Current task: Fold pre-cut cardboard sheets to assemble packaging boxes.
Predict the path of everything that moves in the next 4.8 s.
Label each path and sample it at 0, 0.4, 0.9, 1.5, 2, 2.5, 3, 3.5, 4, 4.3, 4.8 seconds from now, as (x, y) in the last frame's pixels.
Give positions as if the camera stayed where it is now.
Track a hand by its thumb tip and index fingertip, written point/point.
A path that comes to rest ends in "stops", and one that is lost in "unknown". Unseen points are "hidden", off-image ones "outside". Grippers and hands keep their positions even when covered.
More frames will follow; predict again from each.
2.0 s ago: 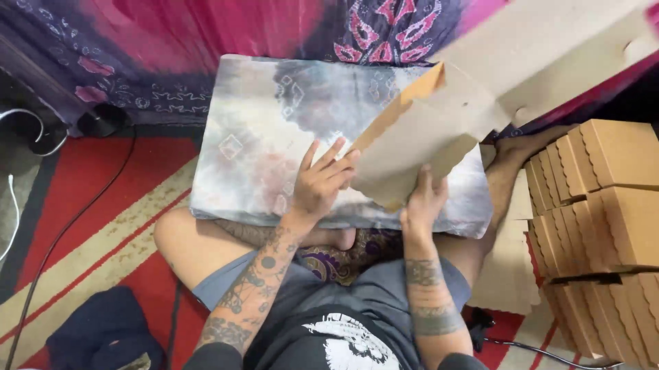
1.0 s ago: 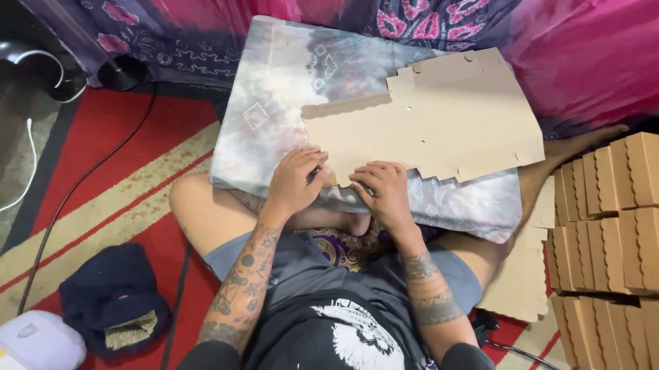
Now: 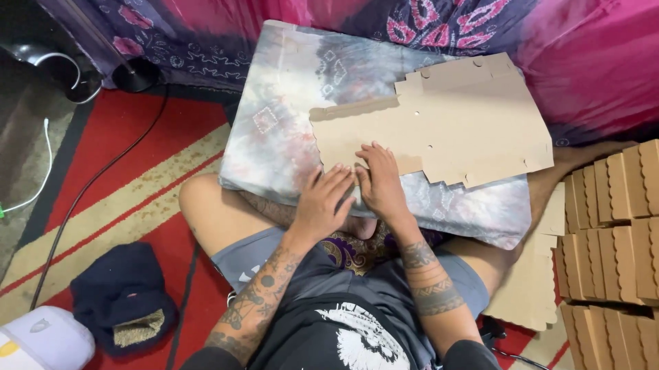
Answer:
flat pre-cut cardboard box sheet: (436, 127) (434, 124) (433, 120) (436, 119) (434, 119) (434, 119) (434, 119) (433, 121) (427, 123) (413, 131) (414, 128)
left hand: (359, 198)/(357, 181) (370, 196)/(356, 166) (389, 191)/(364, 169) (389, 191)/(375, 166) (357, 186)/(346, 172) (366, 191)/(345, 175) (389, 191)/(364, 173) (391, 187)/(373, 175) (379, 197)/(367, 175) (373, 206)/(357, 178) (397, 205)/(382, 173)
right hand: (356, 169)/(357, 154) (367, 185)/(375, 170) (382, 176)/(386, 168) (383, 177)/(388, 167) (383, 178)/(388, 168) (384, 178)/(388, 166) (382, 177)/(386, 165) (384, 180)/(385, 166) (387, 195)/(388, 180) (400, 200)/(401, 193) (402, 186)/(400, 168)

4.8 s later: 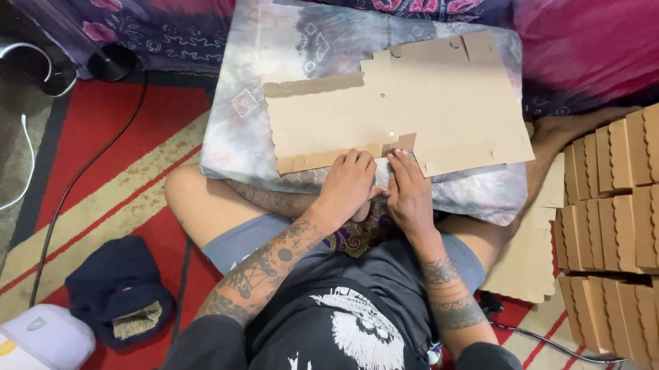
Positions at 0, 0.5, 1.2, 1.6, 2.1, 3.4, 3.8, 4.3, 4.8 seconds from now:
flat pre-cut cardboard box sheet: (402, 111) (399, 113) (402, 113) (387, 130) (387, 131) (392, 131) stops
left hand: (387, 194)/(371, 161) (390, 184)/(386, 147) (393, 184)/(386, 155) (360, 190)/(362, 170) (365, 183)/(363, 171) (375, 196)/(379, 163) (369, 199)/(374, 168) (370, 209)/(381, 166) (373, 209)/(380, 167)
right hand: (391, 174)/(388, 156) (390, 177)/(383, 160) (385, 186)/(387, 161) (366, 187)/(376, 163) (382, 140)/(384, 169) (377, 194)/(387, 168) (374, 194)/(415, 164) (379, 185)/(395, 155) (377, 198)/(388, 169)

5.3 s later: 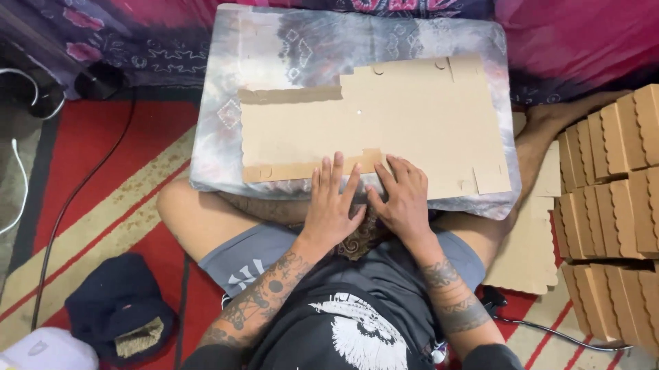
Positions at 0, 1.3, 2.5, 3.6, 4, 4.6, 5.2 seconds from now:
flat pre-cut cardboard box sheet: (376, 129) (381, 126) (398, 121) (404, 122) stops
left hand: (361, 207)/(360, 165) (339, 213)/(331, 171) (334, 198)/(345, 172) (322, 193)/(336, 176) (322, 202)/(339, 175) (310, 207)/(323, 180) (310, 209)/(319, 174)
right hand: (366, 187)/(377, 163) (338, 200)/(344, 170) (348, 200)/(356, 170) (341, 201)/(338, 174) (340, 197)/(342, 164) (330, 207)/(337, 170) (316, 202)/(333, 173)

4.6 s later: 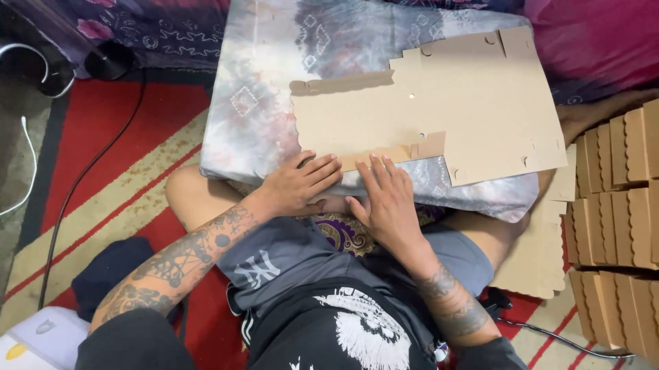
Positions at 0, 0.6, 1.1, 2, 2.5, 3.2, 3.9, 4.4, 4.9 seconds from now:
left hand: (328, 199)/(344, 172) (328, 201)/(340, 166) (326, 193)/(325, 169) (329, 196)/(330, 167) (341, 195)/(344, 173) (345, 191)/(351, 170) (351, 191)/(362, 169) (367, 201)/(371, 171) (354, 193)/(365, 167)
right hand: (348, 200)/(358, 162) (335, 194)/(353, 166) (332, 197)/(344, 164) (344, 192)/(368, 154) (363, 186)/(367, 157) (363, 188)/(388, 148) (366, 196)/(379, 165) (384, 190)/(415, 163) (383, 187)/(407, 155)

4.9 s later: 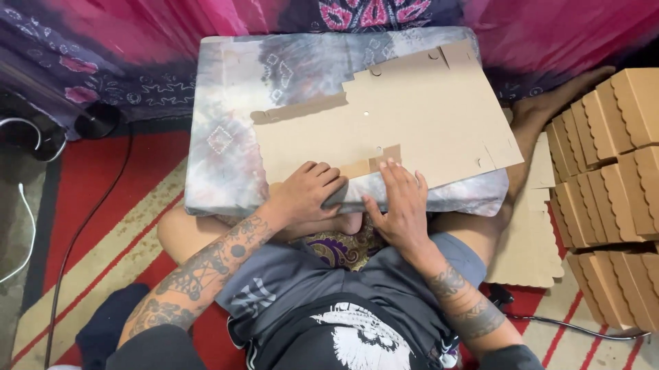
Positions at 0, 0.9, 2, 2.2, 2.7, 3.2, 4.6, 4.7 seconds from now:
flat pre-cut cardboard box sheet: (386, 127) (375, 128) (372, 130) (373, 129) (373, 130) (371, 130) (357, 142) (356, 141)
left hand: (339, 206)/(345, 180) (352, 205)/(367, 167) (380, 193)/(385, 164) (379, 195)/(374, 174) (378, 203)/(383, 155) (377, 210)/(378, 172) (360, 213)/(376, 178) (359, 213)/(378, 180)
right hand: (363, 197)/(380, 163) (362, 193)/(371, 170) (377, 191)/(382, 167) (389, 186)/(414, 158) (382, 188)/(400, 160) (414, 194)/(413, 178) (371, 197)/(378, 178) (371, 198)/(379, 179)

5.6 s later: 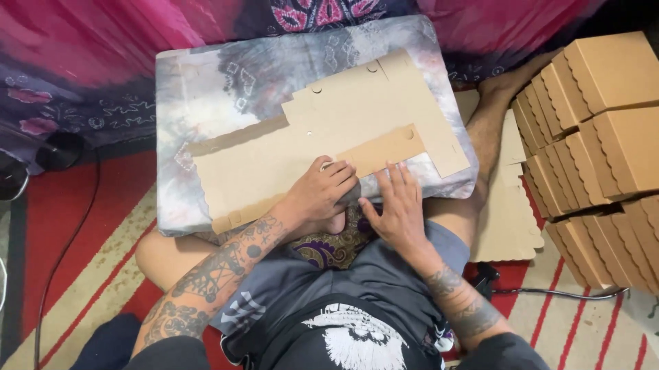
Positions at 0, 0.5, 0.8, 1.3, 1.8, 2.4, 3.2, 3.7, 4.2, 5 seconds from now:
flat pre-cut cardboard box sheet: (332, 142) (326, 146) (325, 145) (327, 145) (323, 145) (321, 147) (254, 132) (256, 136) stops
left hand: (349, 202)/(357, 179) (351, 203)/(359, 179) (353, 201)/(376, 168) (355, 202)/(377, 170) (355, 204)/(383, 169) (364, 205)/(374, 176) (320, 177)/(307, 158) (319, 164)/(309, 158) (321, 167)/(315, 150) (327, 164)/(318, 154)
right hand: (361, 202)/(376, 170) (374, 197)/(390, 162) (366, 203)/(376, 176) (364, 203)/(375, 172) (378, 192)/(386, 168) (373, 192)/(380, 171) (320, 164)/(319, 136) (321, 156)/(320, 148) (320, 158)/(317, 150) (347, 144)/(346, 121)

